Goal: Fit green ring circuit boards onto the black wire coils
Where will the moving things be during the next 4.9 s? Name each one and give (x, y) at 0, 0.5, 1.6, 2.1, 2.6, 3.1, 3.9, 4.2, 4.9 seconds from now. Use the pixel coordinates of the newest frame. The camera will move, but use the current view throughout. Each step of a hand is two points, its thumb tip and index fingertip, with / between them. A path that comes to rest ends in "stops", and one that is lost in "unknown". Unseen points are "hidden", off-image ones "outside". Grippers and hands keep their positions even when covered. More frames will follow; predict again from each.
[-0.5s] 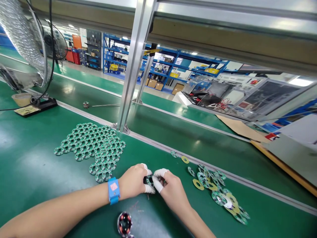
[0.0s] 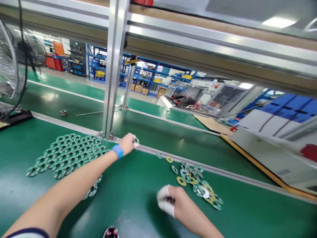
black wire coil: (135, 142) (52, 113) stops
green ring circuit board: (136, 140) (52, 111) stops
black wire coil: hidden outside (141, 190) stops
green ring circuit board: (181, 181) (181, 181) (181, 181) (181, 181) (171, 173) (152, 185) (144, 187) stops
left hand: (138, 148)/(136, 147) (135, 164)/(141, 153) (141, 201)/(146, 190) (142, 200)/(147, 189) (138, 180)/(145, 172) (149, 183)/(146, 195) (149, 199)/(137, 189) stops
right hand: (157, 204)/(158, 209) (161, 229)/(158, 220) (145, 188)/(143, 190) (158, 198)/(150, 193) (175, 176)/(169, 174) (153, 190)/(150, 178) (146, 191)/(143, 182) stops

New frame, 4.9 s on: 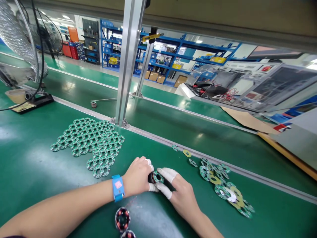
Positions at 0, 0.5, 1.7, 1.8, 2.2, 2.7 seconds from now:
black wire coil: (154, 178) (154, 178) (161, 179) (162, 179) (159, 178) (155, 176)
left hand: (163, 190)/(149, 177) (163, 189)/(149, 178) (155, 186)/(153, 187) (156, 188)/(152, 190) unknown

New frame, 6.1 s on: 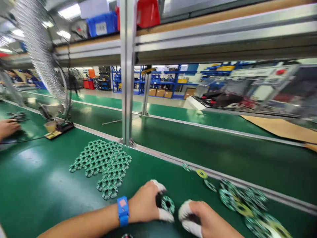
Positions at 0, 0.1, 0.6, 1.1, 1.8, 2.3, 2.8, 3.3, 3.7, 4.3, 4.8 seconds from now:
black wire coil: (164, 202) (165, 201) (162, 206) (147, 140) (96, 128) stops
green ring circuit board: (167, 204) (169, 203) (164, 206) (147, 139) (96, 126) stops
green ring circuit board: (211, 186) (211, 186) (211, 186) (211, 186) (211, 186) (209, 186) (183, 188) (165, 191) (171, 203) (177, 194) (165, 202)
left hand: (173, 226)/(167, 195) (173, 227)/(167, 197) (173, 230)/(169, 200) (151, 141)/(147, 137) (167, 216)/(174, 202) (166, 213)/(173, 202) (164, 193)/(169, 184) (176, 210)/(176, 197) (173, 204)/(174, 207) (174, 225)/(164, 202) (175, 219)/(162, 203)

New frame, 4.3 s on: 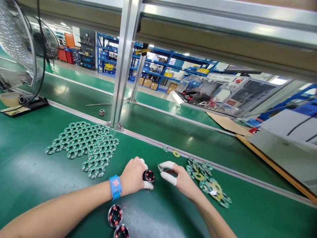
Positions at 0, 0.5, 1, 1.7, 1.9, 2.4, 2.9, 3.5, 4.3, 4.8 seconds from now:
black wire coil: (149, 176) (147, 176) (147, 175) (151, 175) (157, 178) (162, 175) (145, 124) (106, 112) stops
green ring circuit board: (161, 169) (150, 174) (150, 172) (155, 176) (161, 176) (166, 173) (145, 122) (106, 110) stops
green ring circuit board: hidden hidden hidden hidden hidden hidden hidden hidden (190, 170) (169, 163)
left hand: (153, 191)/(146, 175) (154, 187)/(144, 176) (154, 186)/(145, 176) (150, 188)/(149, 171) (147, 181)/(149, 184) (148, 183)/(150, 184) (146, 126)/(144, 124) (153, 184)/(159, 169) (150, 181)/(156, 171) (150, 166)/(155, 161)
right hand: (161, 172)/(158, 168) (153, 180)/(149, 172) (154, 178)/(149, 172) (152, 180)/(149, 167) (154, 180)/(150, 169) (160, 185)/(154, 177) (147, 205)/(146, 198) (156, 177)/(152, 168) (197, 176)/(189, 166) (172, 163)/(170, 163)

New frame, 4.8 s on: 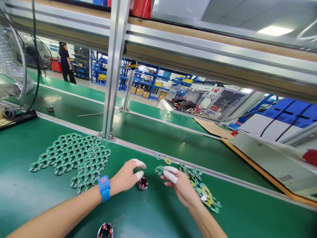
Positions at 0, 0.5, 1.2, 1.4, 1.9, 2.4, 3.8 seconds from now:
green ring circuit board: (159, 171) (151, 180) (151, 175) (153, 173) (147, 179) stops
left hand: (141, 176)/(147, 170) (148, 177)/(145, 186) (148, 196)/(140, 180) (149, 196)/(140, 181) (149, 194)/(139, 182) (149, 192)/(138, 182) (142, 191)/(140, 194)
right hand: (162, 171)/(160, 170) (152, 186)/(150, 172) (151, 178)/(148, 174) (152, 174)/(149, 171) (147, 182)/(144, 176) (147, 183)/(143, 176) (146, 186)/(144, 176)

